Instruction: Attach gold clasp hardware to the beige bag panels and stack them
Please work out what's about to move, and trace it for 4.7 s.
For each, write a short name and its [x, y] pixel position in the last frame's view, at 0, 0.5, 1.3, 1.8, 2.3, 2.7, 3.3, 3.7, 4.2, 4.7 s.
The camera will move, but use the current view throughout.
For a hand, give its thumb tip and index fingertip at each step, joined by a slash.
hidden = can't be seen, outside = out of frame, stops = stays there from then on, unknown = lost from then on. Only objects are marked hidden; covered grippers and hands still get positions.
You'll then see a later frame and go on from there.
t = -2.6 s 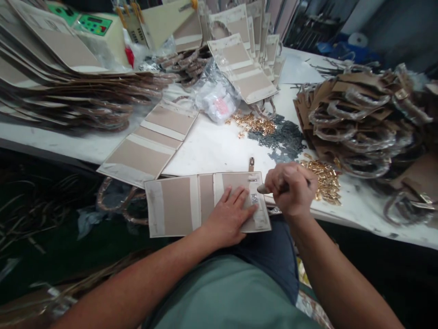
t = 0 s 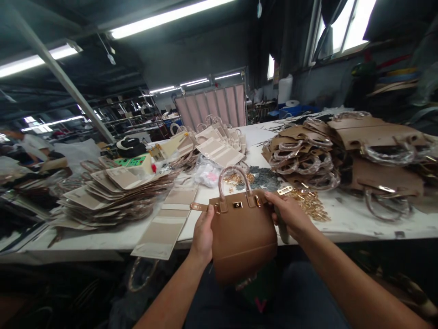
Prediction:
beige bag panel with handles: [243, 236] [229, 212] [273, 240] [277, 251] [281, 240] [282, 239] [275, 240] [277, 242] [281, 245] [289, 250]
metal hand tool: [281, 225] [245, 232] [303, 180] [259, 211] [262, 206] [253, 220] [236, 217] [239, 218] [262, 217] [258, 230]
right hand: [264, 192]/[269, 206] [225, 238]/[231, 198] [282, 194]/[274, 184] [259, 222]/[249, 222] [261, 191]/[263, 198] [259, 203]/[262, 214] [225, 214]/[235, 225] [233, 211]/[242, 223] [250, 217]/[257, 225] [254, 226]/[253, 225]

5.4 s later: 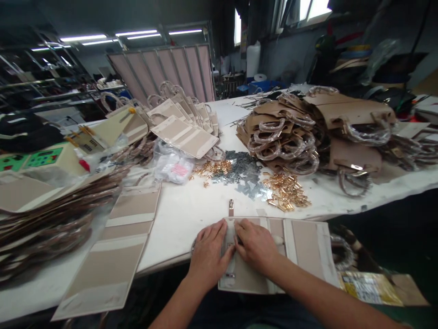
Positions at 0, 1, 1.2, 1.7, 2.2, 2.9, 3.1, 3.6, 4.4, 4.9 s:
beige bag panel with handles: [277, 256] [272, 257] [269, 257] [268, 260] [272, 268] [274, 265] [275, 262] [274, 264] [268, 256] [269, 260]
metal hand tool: [267, 239] [253, 208] [260, 184] [262, 180] [241, 219] [241, 222] [241, 221] [244, 212] [242, 214] [225, 208]
small metal backing plate: hidden hidden hidden [254, 185] [228, 225] [230, 226] [229, 226] [232, 226] stops
left hand: [230, 247]/[228, 225] [230, 248]/[228, 225] [230, 249]/[228, 225] [231, 250]/[228, 227] [230, 246]/[228, 226] [227, 233]/[224, 218] [229, 225]/[226, 219] stops
right hand: [239, 240]/[234, 228] [244, 208]/[243, 205] [253, 188]/[256, 187] [258, 185]/[257, 187] [234, 230]/[231, 232] [237, 228]/[236, 229] [236, 227]/[236, 228] [232, 217]/[237, 221] [245, 194]/[253, 207] [209, 201]/[222, 214]

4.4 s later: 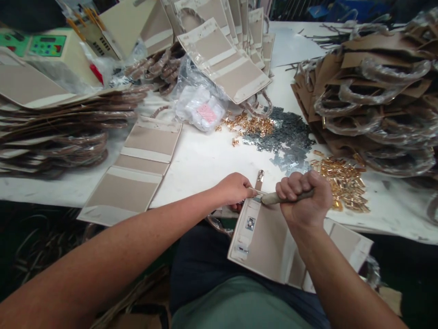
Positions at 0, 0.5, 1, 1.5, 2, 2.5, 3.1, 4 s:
beige bag panel with handles: [294, 247] [295, 257] [290, 255] [294, 261] [295, 258] [290, 253] [289, 252] [269, 277]
metal hand tool: [286, 196] [272, 182] [254, 182] [272, 194] [280, 190] [272, 191] [268, 187] hidden
small metal backing plate: [257, 199] [258, 201] [256, 202] [254, 203] [255, 200] [256, 198] [256, 207] [257, 222]
left hand: [255, 194]/[251, 198] [253, 195]/[251, 200] [255, 193]/[253, 199] [255, 195]/[247, 203] [256, 193]/[249, 199] [253, 194]/[248, 200] [253, 192]/[249, 200] [257, 211]/[249, 214]
right hand: [308, 172]/[306, 192] [251, 165]/[263, 188] [236, 179]/[250, 197] [260, 181]/[271, 199] [269, 176]/[280, 194] [266, 176]/[276, 197] [259, 175]/[270, 194] unknown

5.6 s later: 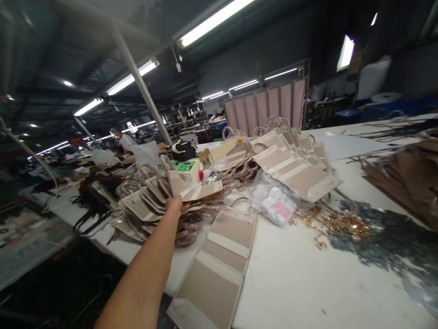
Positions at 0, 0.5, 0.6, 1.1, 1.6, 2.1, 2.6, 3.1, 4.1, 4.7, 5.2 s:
beige bag panel with handles: [218, 267] [218, 267] [218, 267] [231, 278] outside hidden outside outside outside outside outside
left hand: [183, 189]/[182, 191] [192, 203]/[188, 206] [209, 222]/[204, 223] [230, 236]/[222, 227] outside unknown

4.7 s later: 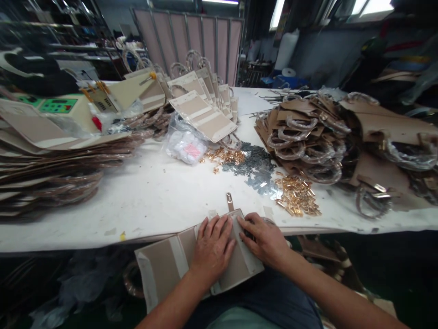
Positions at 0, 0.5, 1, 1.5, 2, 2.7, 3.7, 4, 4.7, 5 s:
beige bag panel with handles: [202, 258] [198, 266] [196, 267] [199, 268] [201, 269] [200, 268] [204, 269] [204, 264] stops
metal hand tool: [250, 235] [271, 180] [271, 179] [242, 216] [241, 213] [245, 170] [248, 162] [257, 214] [252, 229] [251, 232]
small metal backing plate: hidden hidden [266, 184] [232, 223] [234, 219] [235, 221] [235, 220] stops
square metal clasp washer: hidden hidden hidden hidden hidden hidden [241, 166] [246, 228] [243, 238] [244, 238]
left hand: [231, 240]/[234, 221] [230, 242]/[232, 222] [231, 243]/[232, 222] [233, 246]/[232, 222] [232, 233]/[234, 222] [229, 225]/[232, 224] [231, 221]/[231, 221] stops
right hand: [244, 234]/[236, 221] [265, 183]/[264, 178] [268, 181]/[269, 182] [237, 225]/[236, 227] [237, 219]/[237, 221] [240, 174]/[241, 174] [243, 166]/[241, 162] [248, 223]/[245, 222] [249, 236]/[243, 239] [248, 235]/[246, 236]

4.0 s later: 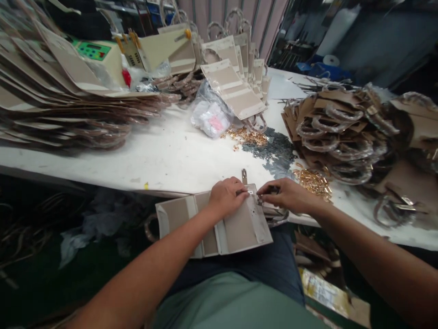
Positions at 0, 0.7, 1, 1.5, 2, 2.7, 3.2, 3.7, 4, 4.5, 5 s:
beige bag panel with handles: [214, 222] [215, 222] [214, 222] [214, 221] [216, 221] [216, 221] [221, 229] [218, 227] [221, 225] [223, 228] [221, 225]
metal hand tool: [274, 190] [263, 203] [262, 206] [269, 209] [276, 182] [259, 173] [263, 179] [252, 178] [270, 173] [262, 176] [264, 174]
square metal clasp washer: [259, 200] [253, 209] stops
left hand: [247, 194]/[246, 193] [247, 194]/[246, 193] [247, 194]/[245, 193] [248, 194]/[246, 193] [247, 193]/[247, 193] [245, 191]/[246, 190] [245, 190]/[235, 194] stops
right hand: [263, 196]/[259, 195] [259, 209]/[253, 210] [257, 208]/[255, 209] [260, 211]/[256, 209] [296, 153]/[290, 172] [246, 165]/[252, 182] [258, 159]/[262, 180] [237, 172]/[248, 189] [272, 156]/[274, 175] [256, 158]/[262, 176] [258, 162]/[262, 178]

